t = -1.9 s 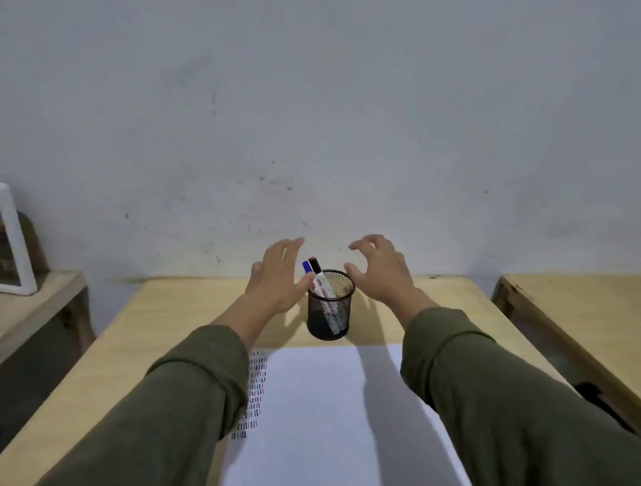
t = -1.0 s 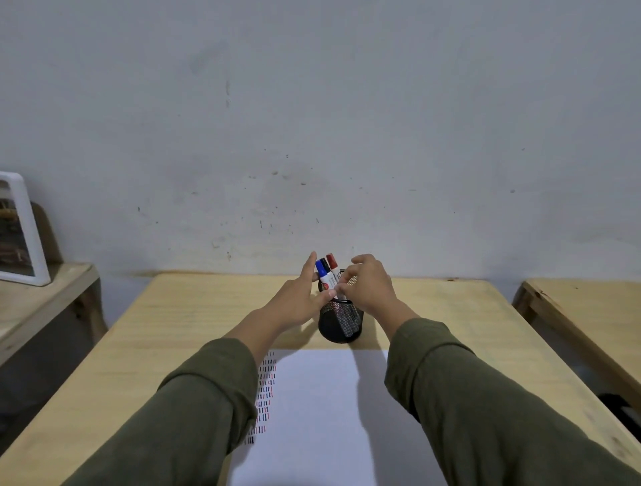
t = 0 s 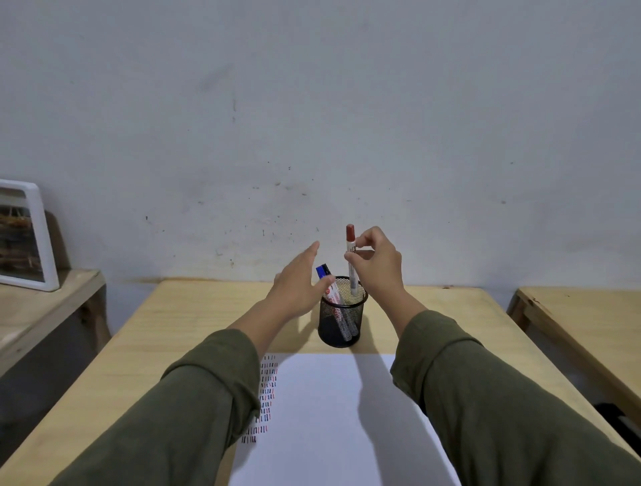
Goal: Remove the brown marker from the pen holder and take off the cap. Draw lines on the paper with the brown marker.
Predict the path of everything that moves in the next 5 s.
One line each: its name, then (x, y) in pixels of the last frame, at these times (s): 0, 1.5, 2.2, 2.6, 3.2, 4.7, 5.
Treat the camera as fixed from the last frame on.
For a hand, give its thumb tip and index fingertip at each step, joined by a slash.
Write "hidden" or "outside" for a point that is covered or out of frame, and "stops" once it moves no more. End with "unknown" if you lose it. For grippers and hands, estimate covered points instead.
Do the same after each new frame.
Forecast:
brown marker: (353, 261) (347, 327) (334, 337) (341, 345) (329, 335) (306, 410) (305, 411)
brown marker cap: (351, 233) (291, 329) (279, 340) (227, 341) (234, 356) (230, 378) (230, 378)
left hand: (332, 274)/(316, 239) (276, 317)/(294, 320) (272, 331)/(285, 336) (242, 339)/(239, 338) (243, 353)/(242, 356) (244, 456)/(223, 401) (243, 457)/(223, 401)
right hand: (348, 254)/(358, 247) (331, 312)/(320, 324) (320, 324)/(307, 327) (323, 334)/(317, 333) (310, 329)/(301, 323) (279, 417)/(284, 427) (277, 416)/(282, 429)

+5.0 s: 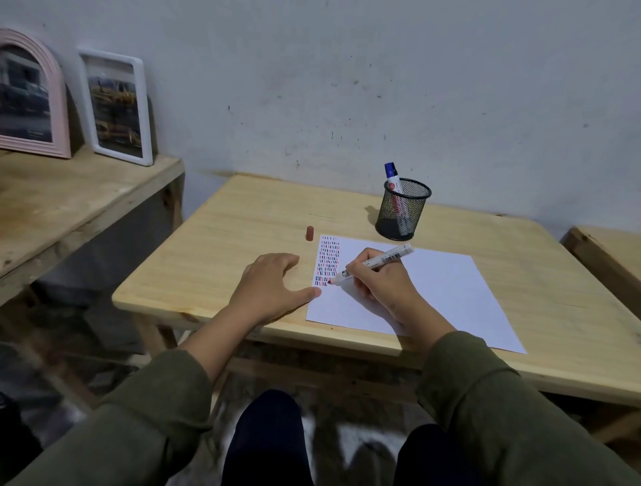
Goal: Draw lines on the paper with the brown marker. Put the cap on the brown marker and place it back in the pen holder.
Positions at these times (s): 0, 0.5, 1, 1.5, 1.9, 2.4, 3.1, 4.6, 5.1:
brown marker: (372, 265) (373, 264) (392, 233) (389, 212) (394, 195) (411, 183) (420, 183) (420, 156) (411, 183)
brown marker cap: (309, 233) (309, 233) (315, 220) (320, 207) (323, 197) (351, 193) (369, 197) (416, 140) (405, 167)
left hand: (320, 288)/(299, 256) (320, 287)/(298, 254) (315, 245)/(315, 230) (311, 234)/(318, 226) (316, 200)/(319, 195) (343, 193)/(348, 192) (364, 194)/(365, 197) (399, 182)/(376, 164) (398, 187)/(382, 176)
right hand: (348, 265)/(350, 276) (349, 265)/(350, 275) (367, 232)/(366, 232) (363, 217)/(363, 215) (366, 199)/(366, 198) (379, 186)/(378, 187) (385, 188)/(390, 194) (414, 173)/(410, 126) (407, 182)/(401, 150)

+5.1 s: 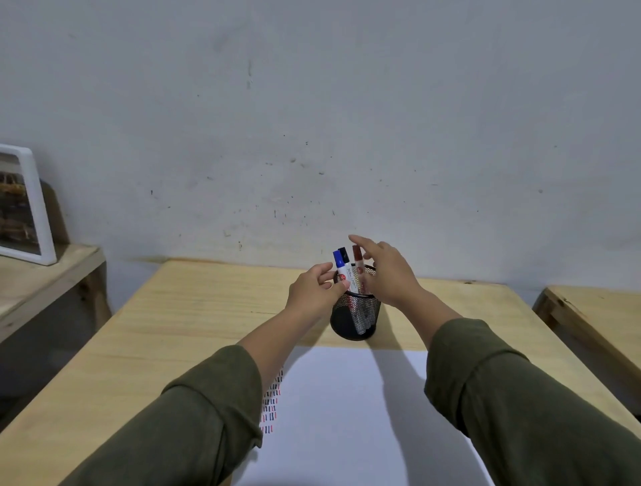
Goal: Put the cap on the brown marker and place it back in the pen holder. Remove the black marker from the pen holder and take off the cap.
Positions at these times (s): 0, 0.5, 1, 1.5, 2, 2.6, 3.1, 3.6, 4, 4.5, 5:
black marker: (354, 286) (358, 287) (385, 247) (379, 303) (376, 310) (379, 320) (363, 330) (360, 333) (357, 340) (353, 342) (347, 336)
black marker cap: (344, 255) (354, 256) (402, 215) (352, 259) (337, 287) (319, 323) (305, 338) (301, 331) (257, 325) (236, 330) (241, 336)
left hand: (349, 281)/(332, 263) (350, 281)/(333, 264) (338, 248)/(327, 243) (357, 255)/(360, 253) (317, 313)/(321, 306) (311, 309)/(319, 324) (298, 305)/(313, 344) (295, 313)/(308, 332) (251, 308)/(255, 329) (242, 333)/(235, 314) (242, 344)/(224, 314)
right hand: (361, 270)/(351, 233) (355, 267)/(352, 246) (393, 224)/(419, 200) (360, 279)/(372, 259) (358, 306)/(345, 296) (348, 301)/(336, 310) (337, 321)/(330, 333) (330, 325)/(325, 331) (323, 332)/(320, 334) (324, 334)/(320, 337) (318, 330)/(316, 333)

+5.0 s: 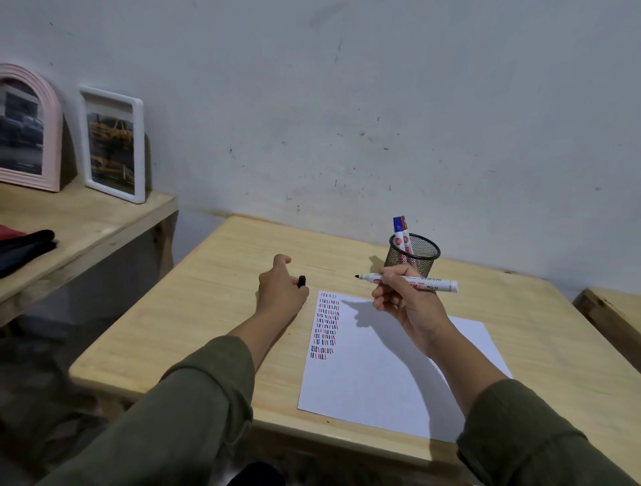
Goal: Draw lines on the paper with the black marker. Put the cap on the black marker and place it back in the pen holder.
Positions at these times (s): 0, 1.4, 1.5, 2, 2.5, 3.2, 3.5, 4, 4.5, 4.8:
black marker: (408, 282) (377, 351) (376, 351) (381, 349) (403, 310) (413, 284) (415, 289) (427, 303) (459, 308) (442, 296)
black marker cap: (301, 281) (301, 284) (301, 284) (301, 284) (301, 284) (322, 266) (342, 273) (359, 281) (374, 272) (355, 247)
left hand: (303, 286)/(289, 260) (332, 369)/(312, 307) (332, 369)/(312, 307) (332, 369)/(312, 308) (304, 290)/(303, 265) (317, 261)/(314, 253) (336, 270)/(337, 265) (356, 269)/(355, 272) (368, 263)/(365, 254) (352, 242)/(352, 232)
right hand: (381, 275)/(380, 275) (347, 339)/(345, 349) (347, 341)/(344, 349) (350, 336)/(347, 347) (365, 300)/(365, 298) (374, 281)/(371, 276) (375, 279)/(368, 275) (380, 285)/(371, 286) (399, 269)/(382, 263) (382, 255)/(368, 243)

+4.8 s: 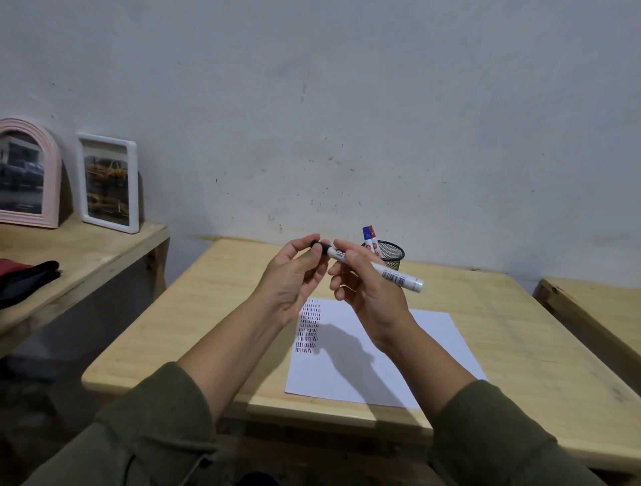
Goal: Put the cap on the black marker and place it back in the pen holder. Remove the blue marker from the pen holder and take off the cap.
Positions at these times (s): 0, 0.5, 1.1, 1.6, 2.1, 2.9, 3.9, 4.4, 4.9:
black marker: (370, 267) (360, 287) (407, 202) (386, 244) (387, 252) stops
black marker cap: (320, 248) (341, 243) (414, 175) (385, 226) (388, 231) stops
blue marker: (372, 250) (372, 250) (372, 250) (372, 250) (376, 257) (372, 199) (391, 260) (364, 270) (378, 281)
blue marker cap: (367, 233) (367, 233) (367, 233) (367, 233) (367, 231) (348, 186) (345, 250) (314, 263) (275, 289)
left hand: (321, 246)/(320, 238) (338, 240)/(341, 232) (372, 239)/(362, 229) (374, 251)/(365, 239) (370, 232)/(364, 226) (347, 184)/(346, 179) (351, 247)/(352, 239) (319, 250)/(323, 265) (287, 283)/(282, 290)
right hand: (344, 253)/(330, 244) (341, 261)/(328, 253) (400, 199)/(411, 162) (377, 238)/(374, 225) (384, 235)/(382, 220) (382, 209)/(382, 203) (383, 242)/(374, 249) (353, 258)/(345, 264) (360, 273)/(348, 266)

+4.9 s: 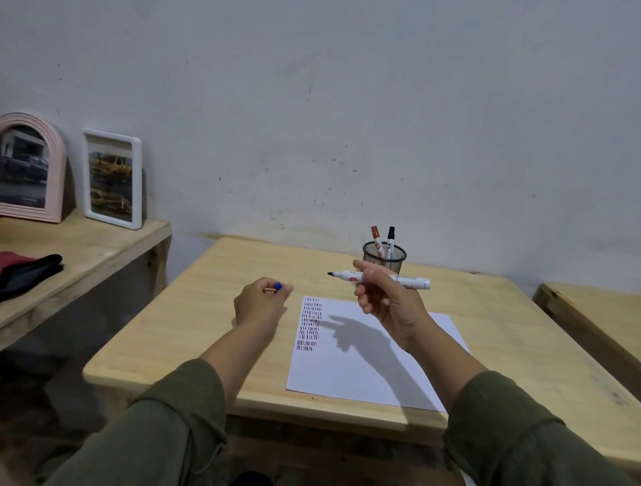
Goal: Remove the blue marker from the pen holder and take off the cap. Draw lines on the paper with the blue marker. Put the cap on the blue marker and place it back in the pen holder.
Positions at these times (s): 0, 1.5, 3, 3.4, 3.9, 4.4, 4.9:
blue marker: (381, 280) (354, 324) (376, 299) (381, 280) (386, 279) (387, 281) (357, 289)
blue marker cap: (277, 287) (282, 306) (282, 295) (324, 266) (345, 268) (344, 262) (352, 248)
left hand: (289, 281)/(283, 287) (307, 347)/(276, 314) (281, 296)/(288, 291) (319, 263)/(320, 258) (343, 260)/(343, 263) (339, 252)/(339, 251) (349, 243)/(348, 240)
right hand: (362, 272)/(351, 265) (334, 329)/(329, 339) (349, 292)/(341, 284) (356, 269)/(347, 265) (361, 269)/(350, 268) (361, 261)/(351, 258) (361, 278)/(348, 260)

